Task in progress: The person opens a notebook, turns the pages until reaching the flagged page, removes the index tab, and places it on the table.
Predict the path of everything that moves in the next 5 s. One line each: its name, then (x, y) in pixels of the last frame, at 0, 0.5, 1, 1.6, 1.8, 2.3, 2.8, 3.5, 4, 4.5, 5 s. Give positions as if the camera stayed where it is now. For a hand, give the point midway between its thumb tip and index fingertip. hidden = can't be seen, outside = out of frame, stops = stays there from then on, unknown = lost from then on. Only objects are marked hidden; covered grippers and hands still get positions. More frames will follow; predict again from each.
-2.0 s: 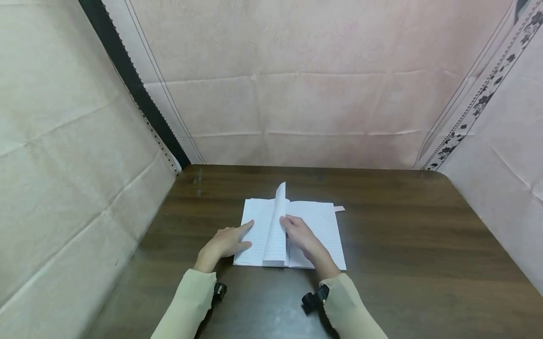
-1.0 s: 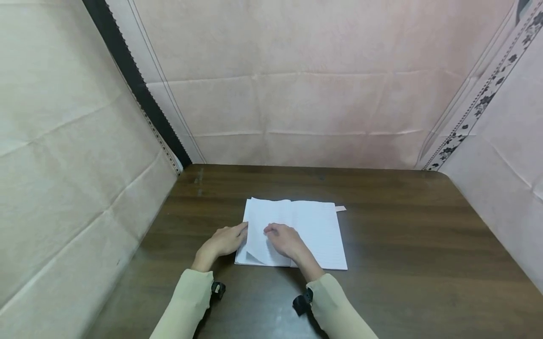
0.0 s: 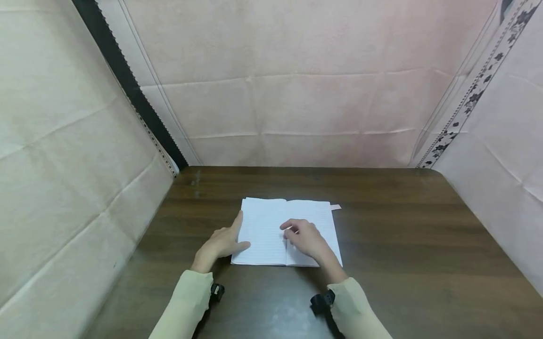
right hand: (280, 230) (313, 226) (329, 235) (330, 237) (330, 237) (329, 235) (329, 225) (314, 213) (288, 219) (265, 226) (254, 231)

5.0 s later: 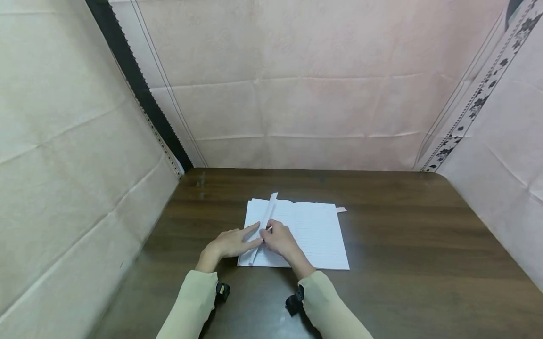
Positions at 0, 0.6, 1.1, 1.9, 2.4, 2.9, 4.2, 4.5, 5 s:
right hand: (260, 232) (263, 228) (289, 227) (335, 233) (336, 239) (336, 239) (334, 240) (329, 230) (318, 214)

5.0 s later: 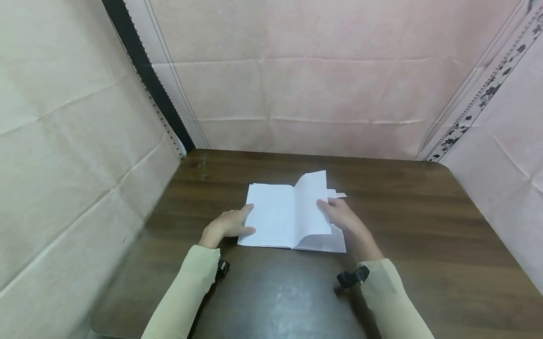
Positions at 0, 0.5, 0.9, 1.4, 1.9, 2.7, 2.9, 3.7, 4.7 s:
right hand: (319, 200) (295, 196) (273, 204) (259, 212) (256, 215) (279, 211) (288, 212) (335, 217) (336, 224)

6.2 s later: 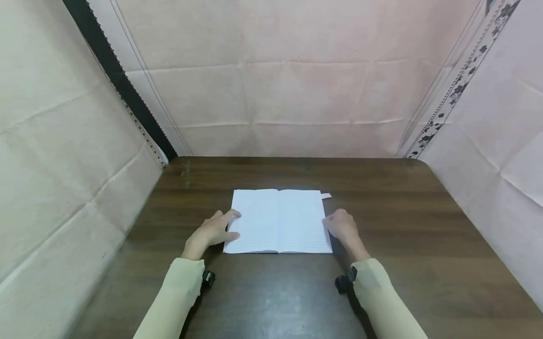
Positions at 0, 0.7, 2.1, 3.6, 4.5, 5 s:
right hand: (325, 225) (324, 220) (319, 216) (255, 213) (241, 220) (245, 218)

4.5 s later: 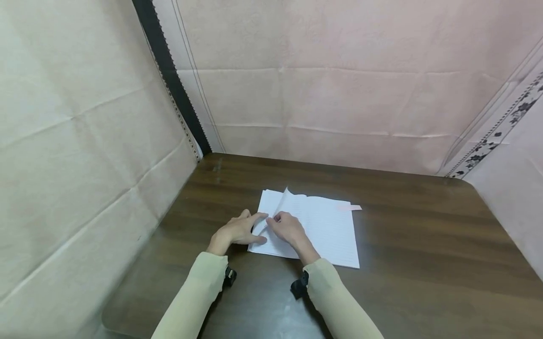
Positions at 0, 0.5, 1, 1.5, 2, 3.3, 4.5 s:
right hand: (269, 221) (273, 220) (302, 208) (322, 207) (333, 206) (343, 208) (343, 209)

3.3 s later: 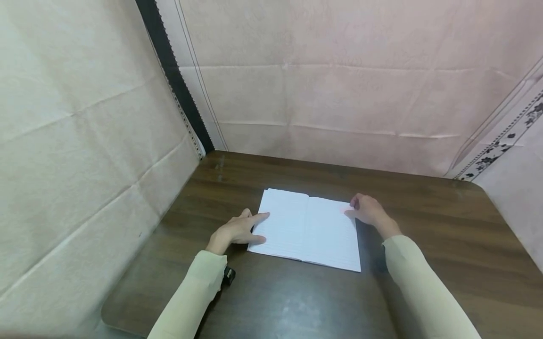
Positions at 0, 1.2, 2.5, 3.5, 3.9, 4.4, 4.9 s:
pink index tab: (350, 209) (352, 209) (364, 219) (390, 236) stops
right hand: (346, 209) (346, 210) (359, 218) (384, 236) stops

